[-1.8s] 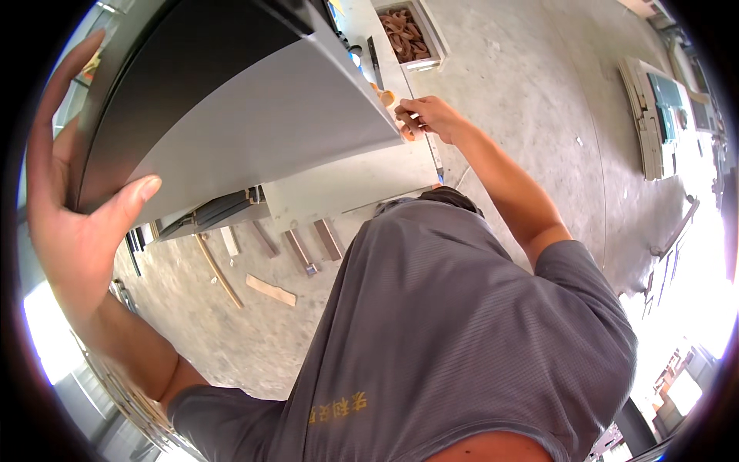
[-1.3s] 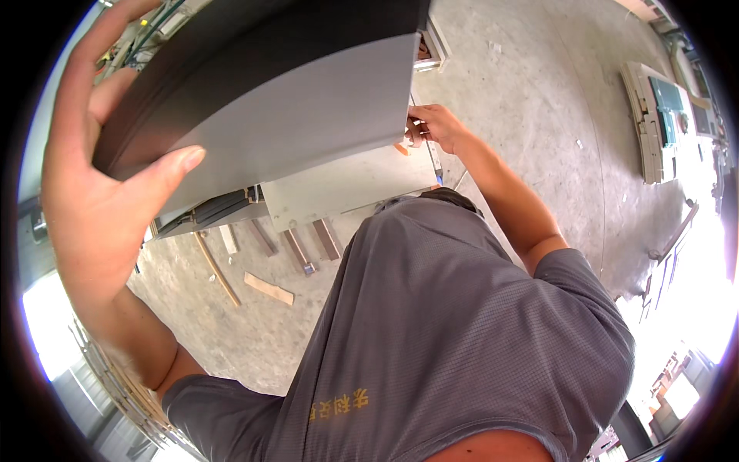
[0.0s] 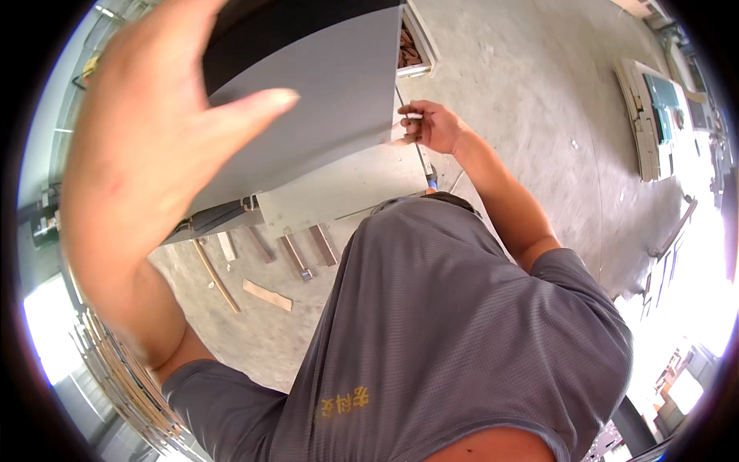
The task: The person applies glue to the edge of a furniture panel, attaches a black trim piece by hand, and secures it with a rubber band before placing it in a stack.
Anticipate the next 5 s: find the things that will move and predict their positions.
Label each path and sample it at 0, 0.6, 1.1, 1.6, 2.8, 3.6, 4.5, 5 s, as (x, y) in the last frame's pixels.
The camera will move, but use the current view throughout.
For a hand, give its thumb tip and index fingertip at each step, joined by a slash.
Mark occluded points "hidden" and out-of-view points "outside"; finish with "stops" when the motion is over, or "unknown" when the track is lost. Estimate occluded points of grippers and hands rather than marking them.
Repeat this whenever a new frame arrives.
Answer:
gray panel with black trim: (312, 104) (285, 140) (274, 110) (288, 99) (257, 109) (300, 109) (239, 105) (251, 185)
wide tan rubber band: (401, 139) (461, 47) (358, 42) (351, 44) (344, 43) (219, 130) (347, 116) (465, 24)
left hand: (236, 84)/outside (275, 71)/(234, 32) (261, 69)/(232, 16) (252, 67)/outside (236, 73)/(174, 67) (217, 138)/(165, 113) (207, 158)/(186, 103) (137, 190)/(138, 180)

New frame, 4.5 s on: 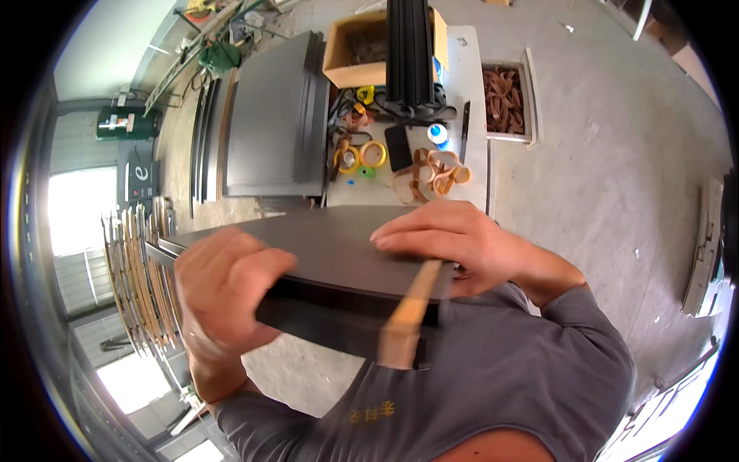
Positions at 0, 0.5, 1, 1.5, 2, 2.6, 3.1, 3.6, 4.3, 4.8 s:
gray panel with black trim: (329, 256) (326, 239) (421, 253) (438, 279) (416, 254) (306, 221) (318, 256) (339, 249) (338, 265) (351, 255)
wide tan rubber band: (411, 310) (534, 303) hidden hidden hidden (470, 245) (426, 213) (422, 201) (434, 234) (435, 216)
long brown wooden stick: hidden (333, 70) (333, 70) (338, 78) (321, 82) (163, 62) (504, 223) (522, 225) (651, 275) (528, 321)
left hand: (295, 294)/(281, 256) (218, 166)/(221, 157) (360, 103)/(357, 95) (371, 96)/(361, 93) (340, 102)/(339, 91) (115, 152)/(122, 118) (237, 202)/(268, 155) (268, 228)/(232, 183) (307, 233)/(275, 173) (320, 223)/(274, 149)
right hand: (426, 301)/(390, 242) (466, 280)/(480, 260) (557, 289)/(550, 263) (560, 277)/(549, 265) (554, 259)/(545, 251) (422, 256)/(454, 156) (406, 254)/(474, 133) (404, 237)/(424, 170) (653, 252)/(692, 275) (508, 291)/(514, 259)

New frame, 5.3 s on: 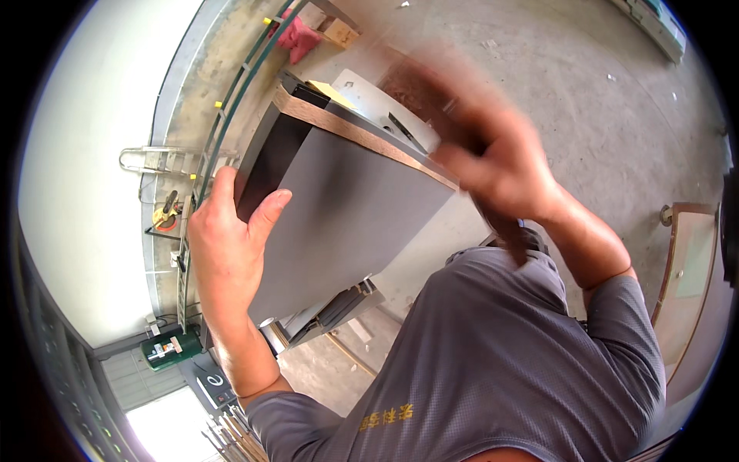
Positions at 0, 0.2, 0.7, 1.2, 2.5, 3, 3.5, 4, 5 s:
gray panel with black trim: (335, 208) (335, 209) (295, 277) (273, 292) (362, 311) (262, 335) (312, 264) (327, 259) (291, 300)
wide tan rubber band: (356, 135) (359, 138) (359, 179) (361, 238) (371, 207) hidden hidden hidden hidden
wide tan rubber band: hidden hidden hidden hidden (405, 196) (287, 280) (342, 316) (364, 293) (337, 294)
long brown wooden stick: (464, 136) (477, 127) (247, 125) (131, 382) (306, 236) stops
left hand: (287, 191)/(239, 180) (287, 191)/(238, 178) (242, 292)/(224, 173) (152, 391)/(145, 355) (403, 222)/(411, 218) (279, 285)/(283, 269) (312, 311)/(327, 297) (338, 293)/(349, 280) (315, 299)/(328, 288)
right hand: (436, 148)/(446, 27) (442, 136)/(460, 37) (248, 219)/(302, 120) (328, 216)/(297, 173) (390, 200)/(365, 176) (286, 328)/(235, 314) (288, 253)/(214, 236) (307, 274)/(245, 239) (291, 301)/(217, 287)

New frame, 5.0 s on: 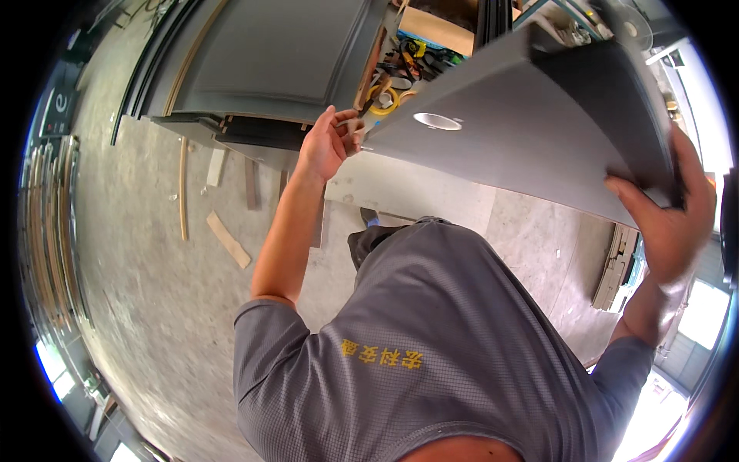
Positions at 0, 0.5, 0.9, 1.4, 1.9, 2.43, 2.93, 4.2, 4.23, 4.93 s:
gray panel with black trim: (525, 127) (473, 104) (515, 120) (483, 89) (477, 71) (472, 58) (590, 142) (582, 136) (584, 137) (512, 114)
wide tan rubber band: hidden hidden hidden hidden hidden hidden (631, 191) (607, 162) stops
wide tan rubber band: (356, 129) (302, 80) (387, 48) (451, 34) (470, 30) (425, 9) (459, 77) (514, 108) (517, 109) (362, 83)
left hand: (329, 105)/(354, 113) outside unknown
right hand: (618, 182)/(648, 106) (545, 100)/(560, 44) (542, 85)/(561, 32) (551, 59)/(573, 44) (554, 86)/(575, 63) (597, 81)/(618, 39) (651, 176)/(651, 157) (648, 171)/(651, 161) (649, 171)/(652, 162) (568, 160)/(565, 159)

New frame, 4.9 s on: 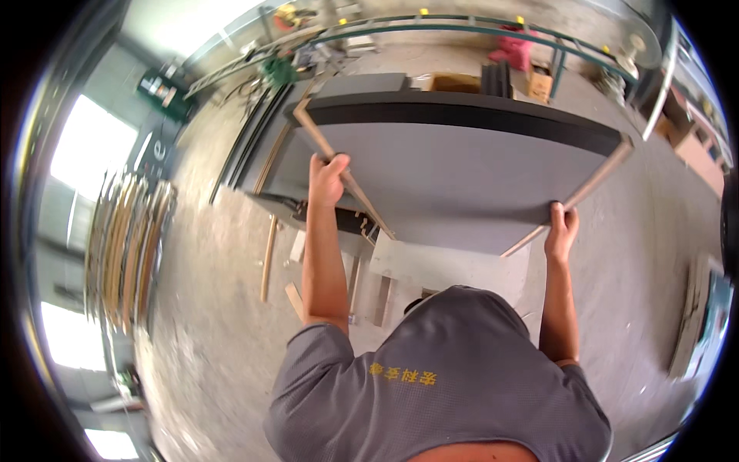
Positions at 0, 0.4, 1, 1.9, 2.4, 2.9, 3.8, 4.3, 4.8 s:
gray panel with black trim: (450, 173) (429, 182) (255, 301) (289, 250) (310, 254) (329, 251) (340, 213) stops
wide tan rubber band: (583, 191) (575, 164) (290, 267) (276, 241) (290, 246) (288, 247) hidden hidden hidden
wide tan rubber band: (344, 173) (330, 179) (240, 363) (313, 280) (339, 278) (378, 269) hidden hidden hidden
gray panel with bare wood edge: (364, 83) (364, 83) (364, 83) (364, 83) (364, 83) (364, 83) (364, 83) (336, 137) (330, 148)
left hand: (343, 156)/(342, 156) (346, 205)/(333, 208) (218, 323)/(219, 337) (299, 278)/(298, 280) (339, 276)/(338, 279) (385, 267)/(375, 267) (299, 183)/(287, 178) (296, 187)/(285, 187) (344, 215)/(343, 187)
right hand: (555, 204)/(555, 205) (552, 188)/(536, 183) (418, 279)/(418, 258) unknown

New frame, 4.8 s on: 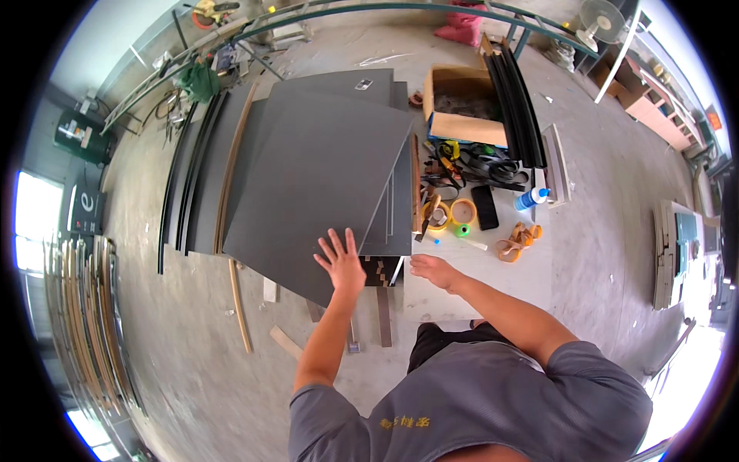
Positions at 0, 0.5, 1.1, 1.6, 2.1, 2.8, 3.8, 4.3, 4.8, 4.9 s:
gray panel with bare wood edge: (323, 185) (330, 205) (377, 160) (584, 251) (589, 279) (555, 317) (579, 321) (576, 328) stops
blue and white glue bottle: (531, 199) (531, 199) (531, 199) (531, 199) (531, 199) (518, 192) (686, 339) (669, 295) (666, 310) (665, 293)
left hand: (357, 266)/(347, 231) (341, 275)/(343, 247) (241, 183)/(244, 137) (372, 324)/(352, 286) (429, 299)/(404, 267) (435, 358)/(432, 340) (544, 323)/(528, 295) (547, 328)/(530, 297) stops
right hand: (410, 271)/(408, 259) (444, 239)/(451, 233) (466, 254)/(468, 237) (632, 271)/(632, 245) (641, 265)/(626, 247) (529, 187)/(520, 191) unknown

